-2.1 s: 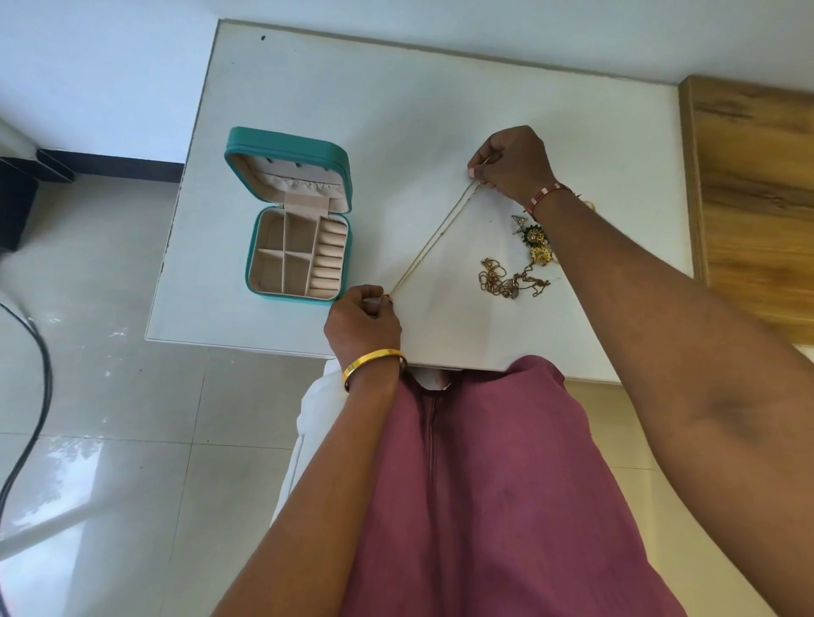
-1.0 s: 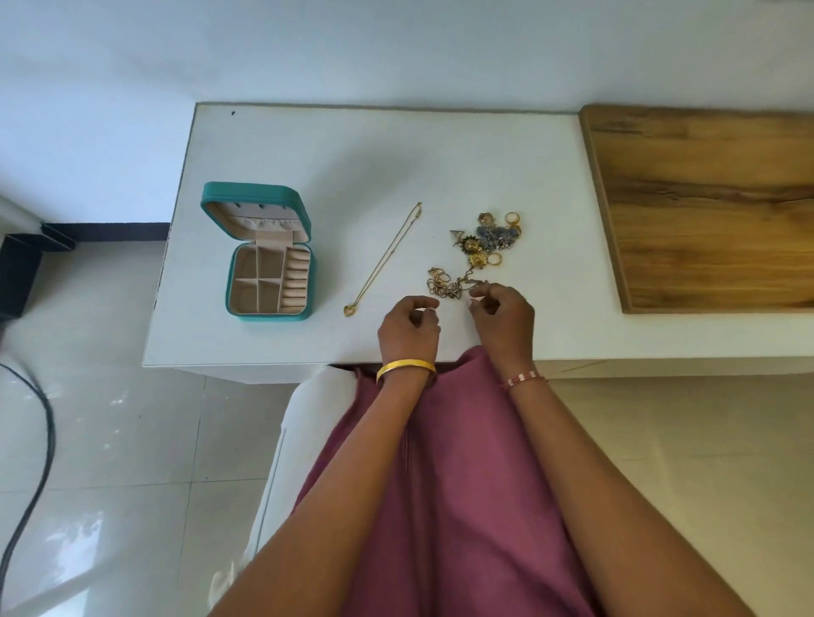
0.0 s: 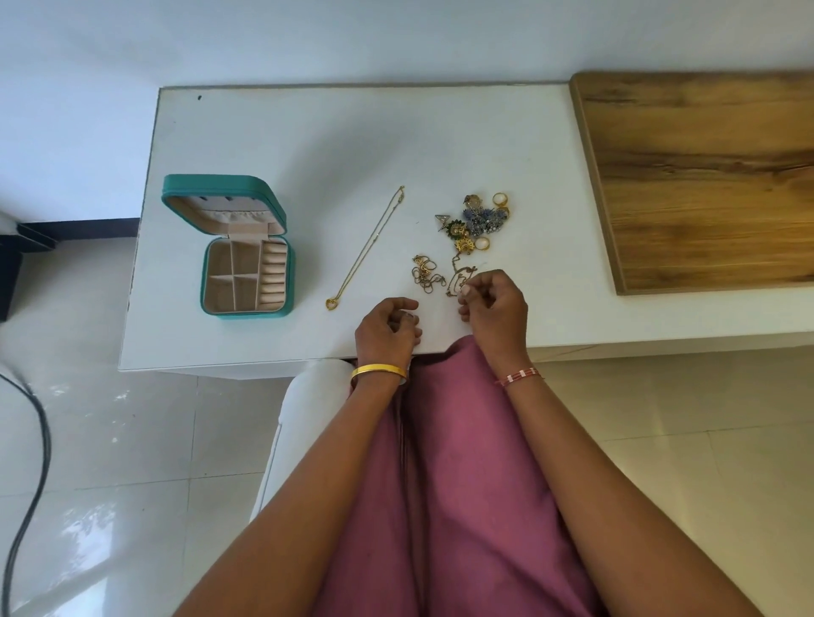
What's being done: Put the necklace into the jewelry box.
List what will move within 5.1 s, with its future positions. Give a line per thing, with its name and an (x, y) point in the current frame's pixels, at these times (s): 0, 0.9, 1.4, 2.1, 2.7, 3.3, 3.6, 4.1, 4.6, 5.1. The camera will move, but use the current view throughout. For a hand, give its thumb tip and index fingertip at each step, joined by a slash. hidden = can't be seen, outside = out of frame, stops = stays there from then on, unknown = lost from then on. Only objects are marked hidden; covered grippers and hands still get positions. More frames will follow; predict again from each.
dark silver pendant necklace: (459, 279) (455, 243) (460, 253) (424, 284) (396, 348) (444, 360) (409, 310) (399, 285) (379, 293) (382, 310)
left hand: (403, 314)/(414, 304) (417, 254)/(436, 231) (457, 192)/(502, 171) (433, 196)/(477, 199) (343, 198)/(345, 177) (324, 214)/(334, 204) (292, 233)/(297, 239) (232, 268)/(234, 280) (212, 292)/(211, 236) (243, 331)/(241, 283)
right hand: (469, 287)/(468, 284) (487, 206)/(477, 199) (517, 181)/(490, 183) (514, 229)/(478, 254) (419, 343)/(423, 349) (414, 332)/(420, 379) (435, 304)/(456, 381) (444, 323)/(458, 390) (462, 337)/(465, 374) (512, 277)/(522, 322)

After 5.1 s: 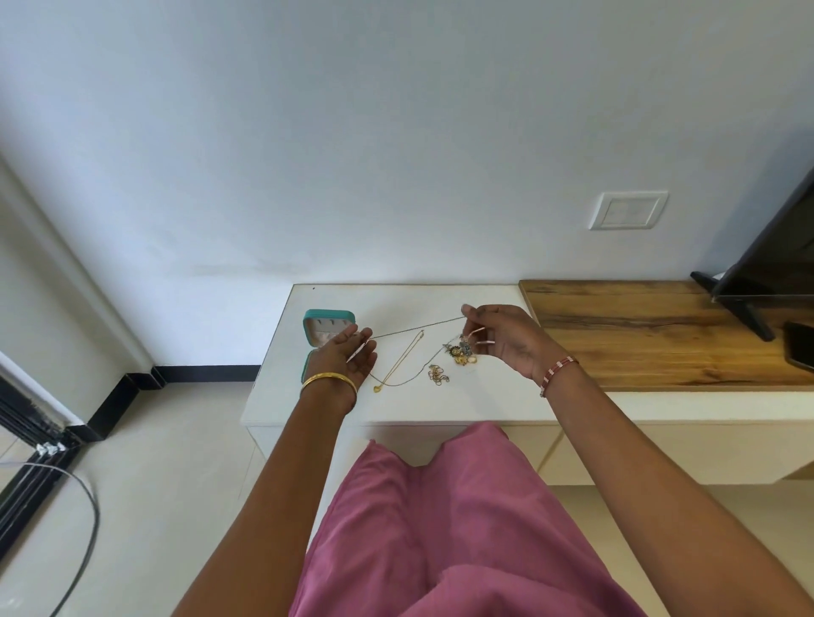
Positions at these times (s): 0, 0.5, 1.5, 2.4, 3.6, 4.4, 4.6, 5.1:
dark silver pendant necklace: (413, 351) (421, 336) (411, 349) (407, 348) (412, 336) (397, 333) (398, 331) (395, 345)
left hand: (361, 337)/(358, 327) (349, 356)/(353, 343) (369, 402)/(368, 391) (371, 403)/(369, 395) (368, 399)/(361, 385) (367, 385)/(363, 379) stops
right hand: (461, 310)/(466, 325) (491, 287)/(492, 301) (450, 307)/(438, 296) (442, 301)/(431, 298) (449, 287)/(438, 287) (432, 298)/(423, 297) (429, 300)/(421, 299) (422, 315)/(419, 312)

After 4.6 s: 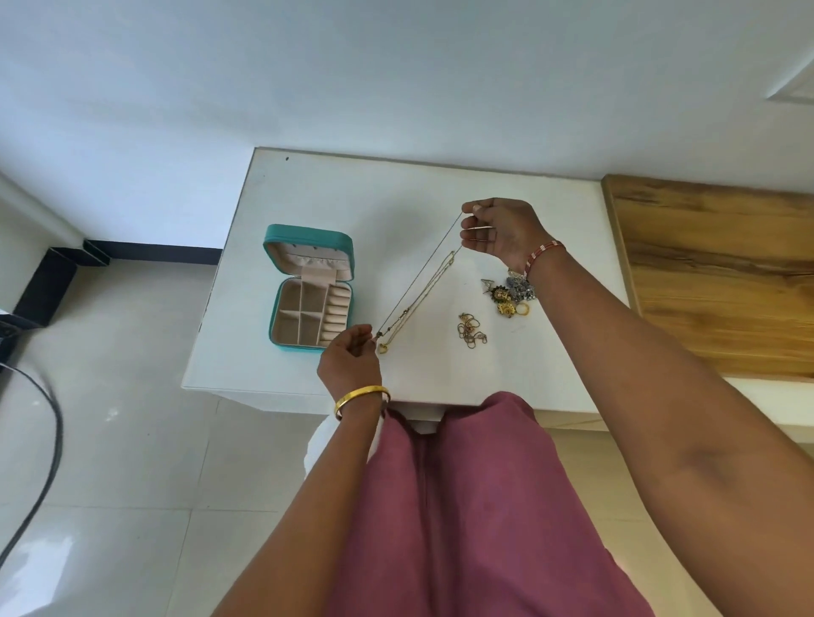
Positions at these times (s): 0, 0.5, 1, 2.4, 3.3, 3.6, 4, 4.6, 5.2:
dark silver pendant necklace: (424, 277) (414, 294) stops
rose gold chain necklace: (471, 331) (471, 331) (471, 331) (465, 331) (453, 441) (487, 451) (508, 465) (511, 477) (475, 346)
left hand: (370, 342)/(367, 328) (369, 345)/(369, 330) (369, 347)/(373, 334) (429, 370)/(446, 358) (454, 343)/(469, 331) (447, 360)/(459, 361) (413, 386)/(438, 411) (422, 365)/(399, 456) (313, 334)/(329, 323)
right hand: (475, 214)/(463, 213) (456, 229)/(453, 226) (455, 241)/(452, 243) (476, 328)/(471, 324) (484, 333)/(474, 349) (492, 373)/(478, 373) (572, 355)/(557, 394) (565, 343)/(589, 399) (640, 304)/(651, 342)

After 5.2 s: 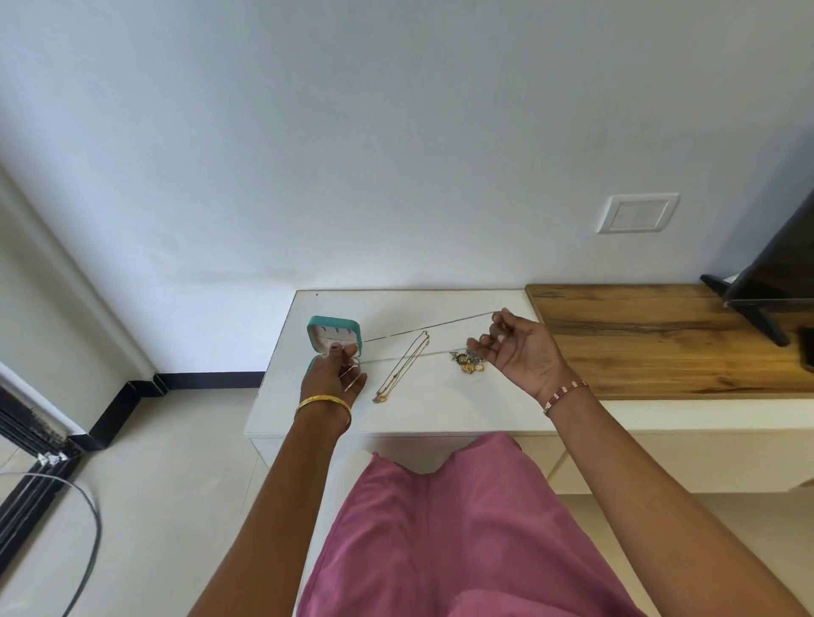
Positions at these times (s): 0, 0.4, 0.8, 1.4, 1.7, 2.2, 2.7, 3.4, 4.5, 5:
rose gold chain necklace: (422, 341) (423, 349) (428, 358) (424, 358) (422, 357) (422, 362) (418, 362) (413, 355) stops
teal jewelry box: (334, 349) (334, 349) (334, 349) (334, 349) (334, 349) (334, 349) (334, 349) (334, 349) (333, 359) (348, 360)
left hand: (342, 345)/(349, 348) (357, 376)/(362, 376) (378, 400)/(378, 401) (390, 405)/(390, 403) (393, 405)/(391, 401) (393, 403)/(395, 398) (388, 405)/(388, 399) (381, 401)/(388, 393) (312, 392)/(307, 385) (348, 395)/(332, 394)
right hand: (496, 311)/(496, 321) (482, 316)/(476, 315) (475, 314)/(474, 313) (461, 326)/(459, 321) (452, 328)/(450, 323) (452, 337)/(447, 335) (449, 336)/(442, 335) (430, 355)/(423, 353) (353, 392)/(354, 386) (373, 390)/(372, 375)

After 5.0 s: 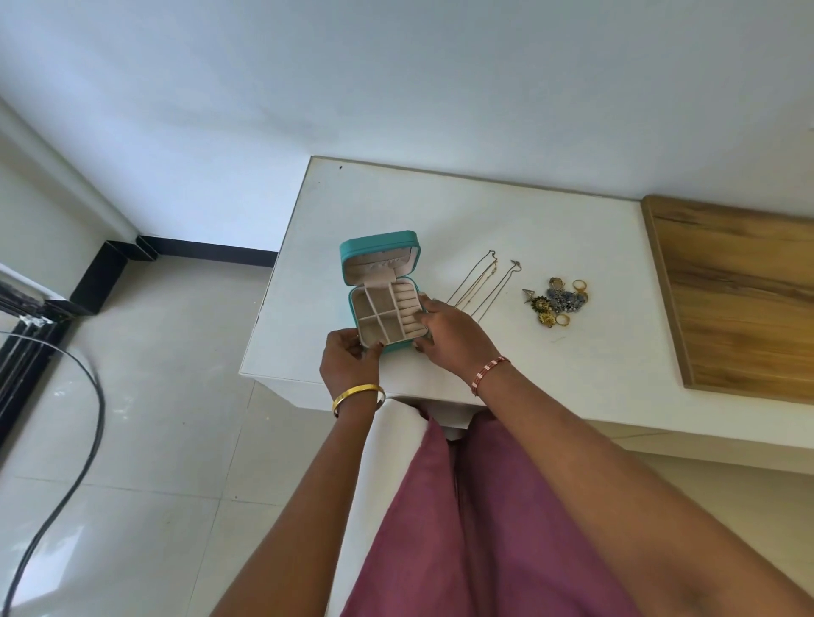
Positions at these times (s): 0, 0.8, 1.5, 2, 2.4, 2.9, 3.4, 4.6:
rose gold chain necklace: (490, 298) (490, 298) (490, 298) (490, 298) (490, 298) (488, 317) (490, 316) (509, 380)
left hand: (381, 342)/(359, 336) (427, 365)/(429, 356) (414, 368)/(414, 355) (415, 367)/(415, 355) (417, 368)/(420, 356) (420, 369)/(424, 356) (431, 372)/(436, 359) (493, 318)/(501, 310)
right hand: (416, 337)/(415, 312) (498, 360)/(490, 350) (441, 354)/(436, 326) (434, 382)/(429, 352) (464, 353)/(457, 334) (476, 410)/(472, 395) (477, 370)/(469, 359) (503, 303)/(487, 334)

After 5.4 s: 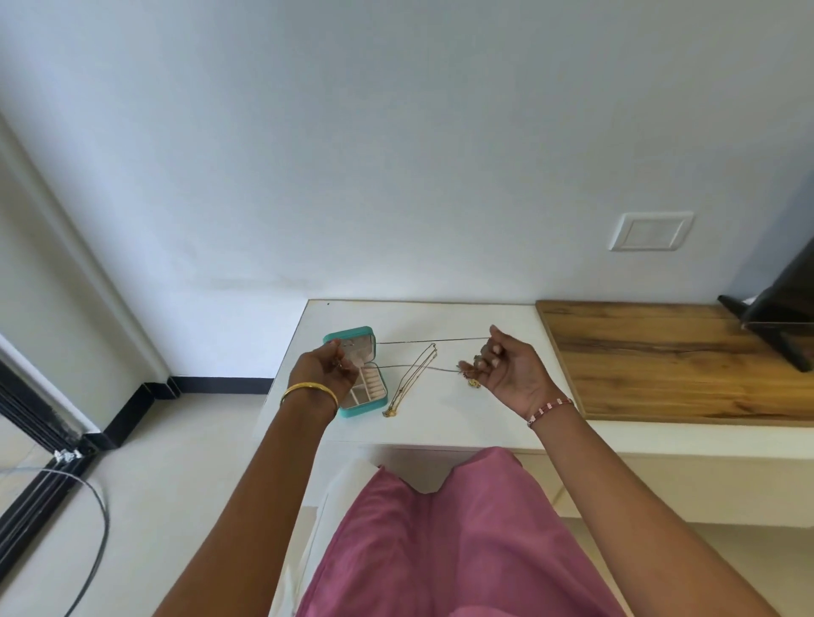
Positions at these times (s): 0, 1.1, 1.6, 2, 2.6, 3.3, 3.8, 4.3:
rose gold chain necklace: (420, 355) (434, 358) (432, 358) (432, 344) (429, 328) (419, 372) (415, 378) (422, 386)
left hand: (342, 347)/(347, 343) (400, 336)/(419, 342) (391, 348)/(408, 354) (391, 341)/(408, 345) (422, 332)/(447, 338) (413, 351)/(435, 359) (408, 349)/(425, 364) (416, 356)/(428, 352)
right hand: (486, 327)/(497, 351) (436, 282)/(431, 299) (448, 270)/(454, 296) (456, 249)/(446, 272) (424, 272)/(410, 252) (447, 353)/(430, 351) (447, 358)/(427, 357) (439, 368)/(434, 373)

